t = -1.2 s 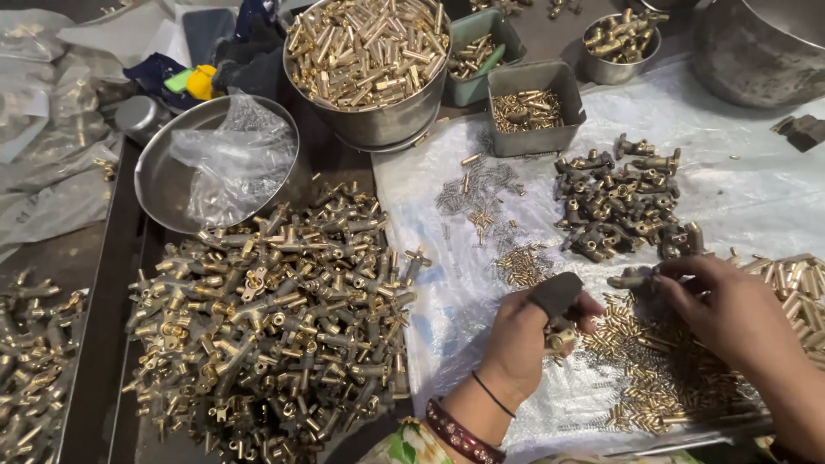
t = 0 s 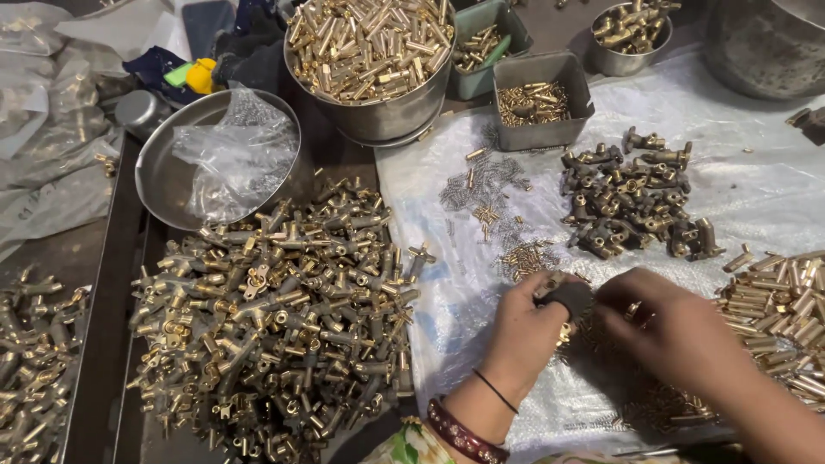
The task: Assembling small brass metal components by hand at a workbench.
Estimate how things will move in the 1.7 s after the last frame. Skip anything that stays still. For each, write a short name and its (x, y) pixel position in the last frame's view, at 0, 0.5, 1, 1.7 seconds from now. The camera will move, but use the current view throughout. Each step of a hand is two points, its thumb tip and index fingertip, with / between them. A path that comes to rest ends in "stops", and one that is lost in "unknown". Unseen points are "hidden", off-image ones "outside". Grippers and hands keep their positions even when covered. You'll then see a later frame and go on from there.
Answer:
brass valve body with flange: (629, 311) (573, 306) (581, 307) (576, 303)
brass valve body: (565, 335) (578, 352) hidden hidden
left hand: (572, 297)/(580, 285) (591, 326)/(601, 307) (594, 330)/(597, 307) (604, 319)/(610, 304)
right hand: (594, 320)/(599, 297) (620, 307)/(612, 291) (623, 309)/(611, 289) (719, 260)/(732, 233)

